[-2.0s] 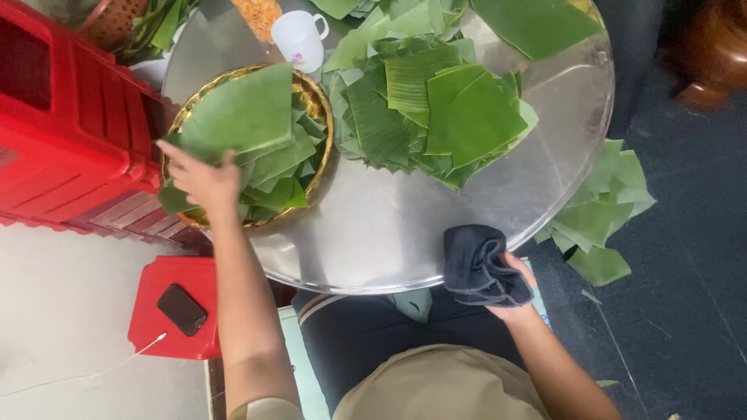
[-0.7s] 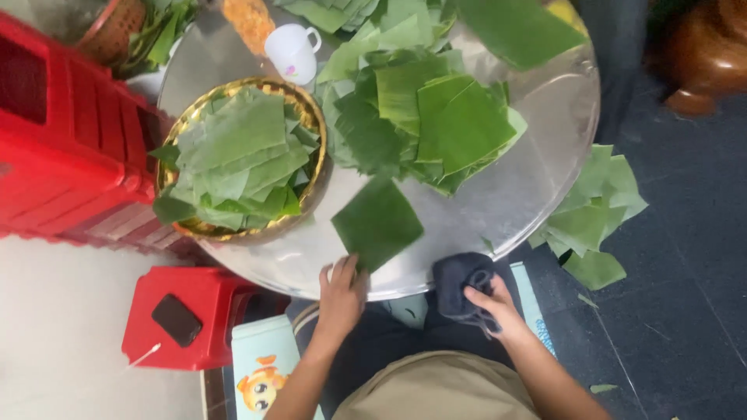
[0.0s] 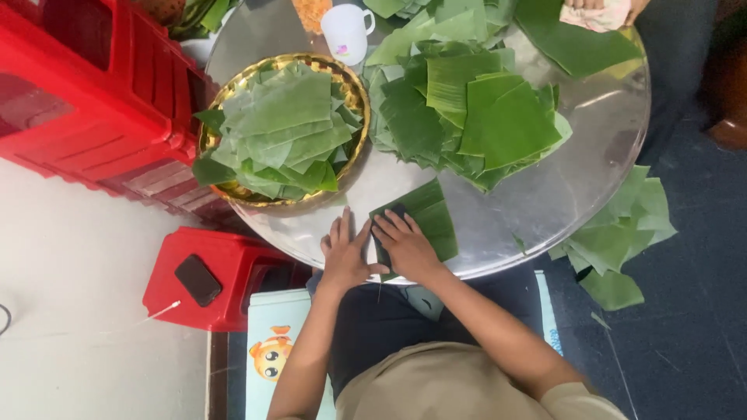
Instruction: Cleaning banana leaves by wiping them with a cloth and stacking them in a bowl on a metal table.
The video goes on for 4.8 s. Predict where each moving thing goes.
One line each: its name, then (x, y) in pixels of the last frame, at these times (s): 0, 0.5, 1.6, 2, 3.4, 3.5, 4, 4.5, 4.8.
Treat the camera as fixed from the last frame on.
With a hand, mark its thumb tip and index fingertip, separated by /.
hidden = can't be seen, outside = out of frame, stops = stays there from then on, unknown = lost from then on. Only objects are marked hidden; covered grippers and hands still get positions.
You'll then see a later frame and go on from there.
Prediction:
dark blue cloth: (389, 231) (395, 208) (426, 244) (447, 251) (414, 261) stops
left hand: (389, 272)/(369, 223) (393, 275)/(372, 213) (393, 253)/(373, 219) (374, 285)/(370, 287) (385, 286)/(378, 288) (383, 286)/(377, 288) (376, 287)/(380, 288) (376, 283)/(377, 289) (366, 278)/(371, 281)
right hand: (384, 249)/(373, 230) (385, 231)/(377, 210) (428, 267)/(409, 252) (385, 259)/(401, 232) (383, 278)/(380, 276) stops

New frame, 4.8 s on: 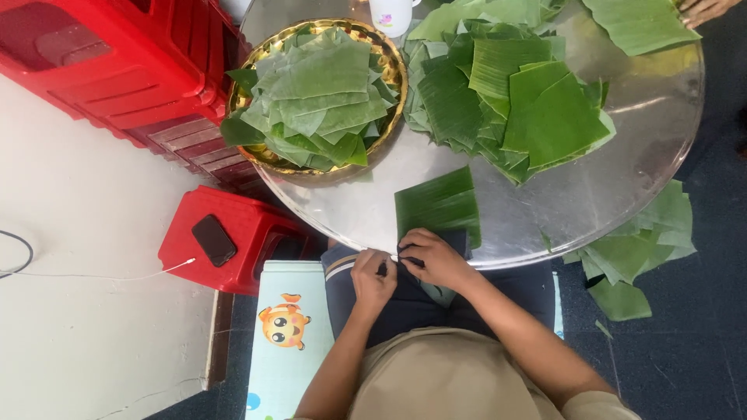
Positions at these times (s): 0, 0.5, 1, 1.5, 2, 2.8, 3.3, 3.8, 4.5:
dark blue cloth: (440, 246) (441, 246) (435, 243) (435, 232) (436, 233) (435, 225) (436, 225) (451, 223) (541, 286)
left hand: (386, 257)/(391, 261) (379, 252)/(383, 258) (369, 242)/(371, 247) (362, 236)/(364, 239) (387, 240)/(390, 224) (375, 228)/(379, 231) (347, 219)/(349, 221) (229, 324)/(227, 324) (409, 267)/(416, 244)
right hand: (402, 259)/(403, 258) (402, 253)/(400, 249) (408, 242)/(407, 238) (401, 235)/(397, 231) (401, 237)/(396, 233) (401, 217)/(398, 213) (401, 211)/(399, 210) (450, 195)/(447, 186) (574, 251)/(560, 256)

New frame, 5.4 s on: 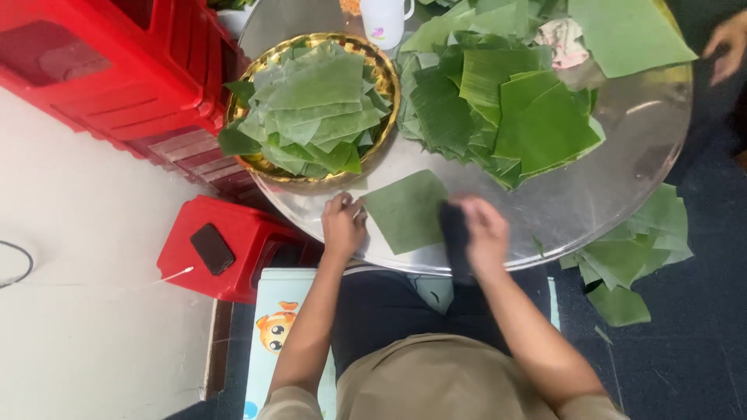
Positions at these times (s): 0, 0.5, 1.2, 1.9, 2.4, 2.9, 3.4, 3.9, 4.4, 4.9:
dark blue cloth: (455, 237) (385, 213) (399, 230) (389, 210) (447, 188) (429, 196) (428, 216) (429, 229) (494, 227) (495, 227)
square banana leaf piece: (407, 211) (426, 210) (425, 215) (426, 215) (415, 217) (411, 218) (412, 217) (415, 218) (423, 218) (323, 111)
left hand: (363, 215)/(363, 201) (360, 218)/(359, 199) (365, 216)/(366, 203) (388, 244)/(364, 203) (390, 246)/(362, 204) (388, 244)/(362, 204) (390, 246)/(363, 204) (387, 246)/(362, 208) (387, 214)/(371, 199) (300, 106)/(250, 83)
right hand: (467, 201)/(459, 198) (370, 206)/(366, 193) (388, 228)/(376, 221) (376, 204)/(377, 189) (435, 188)/(432, 176) (423, 200)/(417, 185) (423, 222)/(412, 211) (425, 241)/(415, 225) (494, 232)/(484, 220) (493, 233)/(483, 221)

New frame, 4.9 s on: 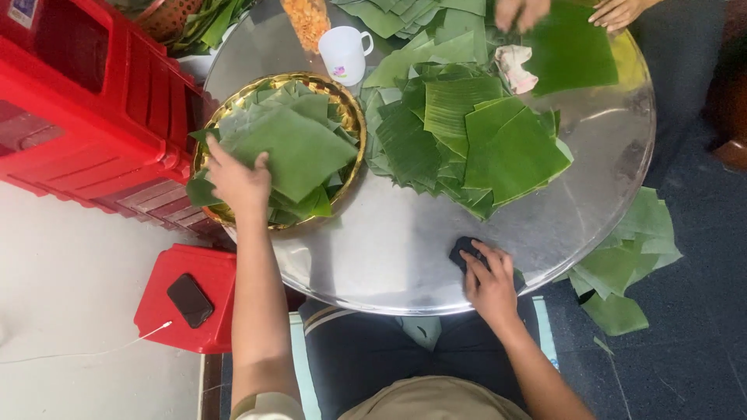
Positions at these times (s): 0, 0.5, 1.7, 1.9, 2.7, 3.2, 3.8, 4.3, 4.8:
dark blue cloth: (474, 259) (474, 256) (395, 239) (432, 215) (455, 248) (456, 249) (482, 255) (382, 268) (359, 230)
ribbed banana leaf piece: (406, 147) (408, 145) (403, 256) (405, 259) (405, 254) (406, 255) (402, 251) (398, 242) (405, 246)
left hand: (263, 154)/(208, 138) (406, 186)/(406, 177) (372, 297)/(369, 249) (374, 298)/(370, 248) (366, 243)/(361, 234) (366, 240)/(363, 238) (383, 301)/(387, 296) (379, 305)/(380, 299) (378, 305)/(382, 296)
right hand: (473, 265)/(461, 254) (473, 266)/(464, 254) (395, 247)/(386, 232) (431, 219)/(425, 206) (459, 246)/(452, 236) (459, 246)/(452, 237) (497, 241)/(496, 229) (371, 272)/(369, 261) (346, 230)/(348, 219)

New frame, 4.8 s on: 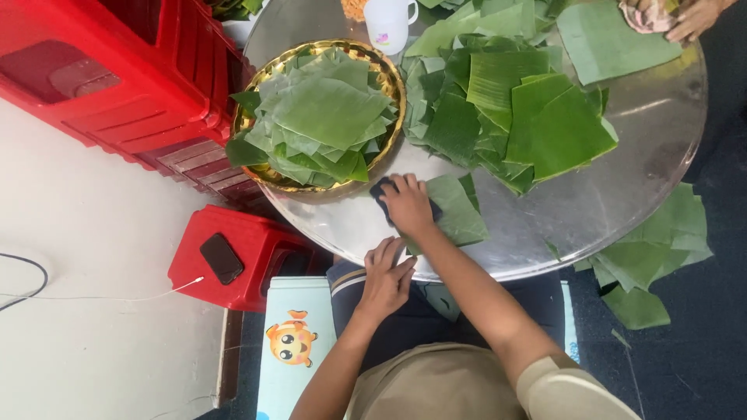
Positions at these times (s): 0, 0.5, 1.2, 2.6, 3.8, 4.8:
dark blue cloth: (394, 198) (414, 204) (403, 212) (484, 228) (508, 237) (434, 230)
ribbed banana leaf piece: (441, 215) (444, 215) (445, 213) (432, 217) (326, 109) (326, 109)
small dark banana leaf piece: (469, 190) (469, 190) (469, 190) (469, 190) (469, 190) (443, 208)
left hand: (412, 270)/(416, 262) (402, 235)/(393, 214) (395, 235)/(391, 224) (399, 231)/(391, 212) (324, 146)/(307, 133) (418, 251)/(405, 204)
right hand: (381, 197)/(384, 186) (398, 207)/(395, 197) (397, 217)/(392, 207) (478, 235)/(472, 223) (505, 236)/(501, 229) (422, 226)/(417, 220)

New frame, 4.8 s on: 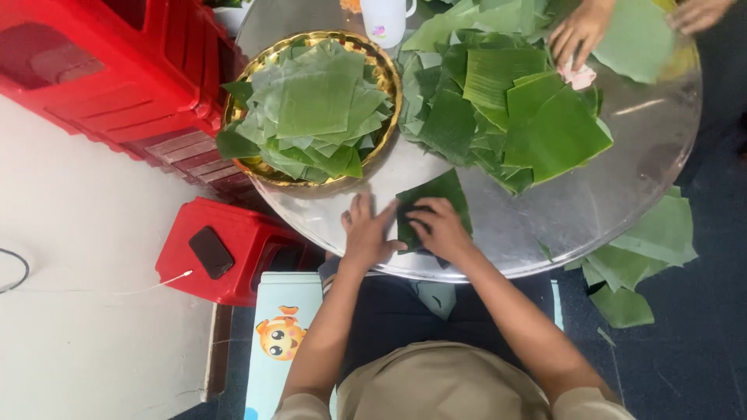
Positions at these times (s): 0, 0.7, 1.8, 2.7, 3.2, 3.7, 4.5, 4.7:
dark blue cloth: (425, 228) (448, 226) (424, 238) (457, 186) (504, 262) (506, 257) (418, 238) (417, 239)
small dark banana leaf piece: (434, 208) (438, 209) (431, 212) (432, 226) (442, 217) (463, 218) (424, 224) (415, 222)
left hand: (408, 249)/(397, 201) (408, 220)/(408, 221) (407, 255)/(375, 203) (410, 249)/(398, 214) (398, 199)/(396, 190) (404, 194)/(413, 188) (405, 269)/(402, 255) (404, 266)/(402, 254)
right hand: (413, 224)/(409, 217) (441, 201)/(440, 193) (412, 243)/(402, 240) (444, 182)/(439, 176) (495, 259)/(484, 255) (498, 252)/(490, 248) (399, 240)/(395, 237) (398, 243)/(396, 238)

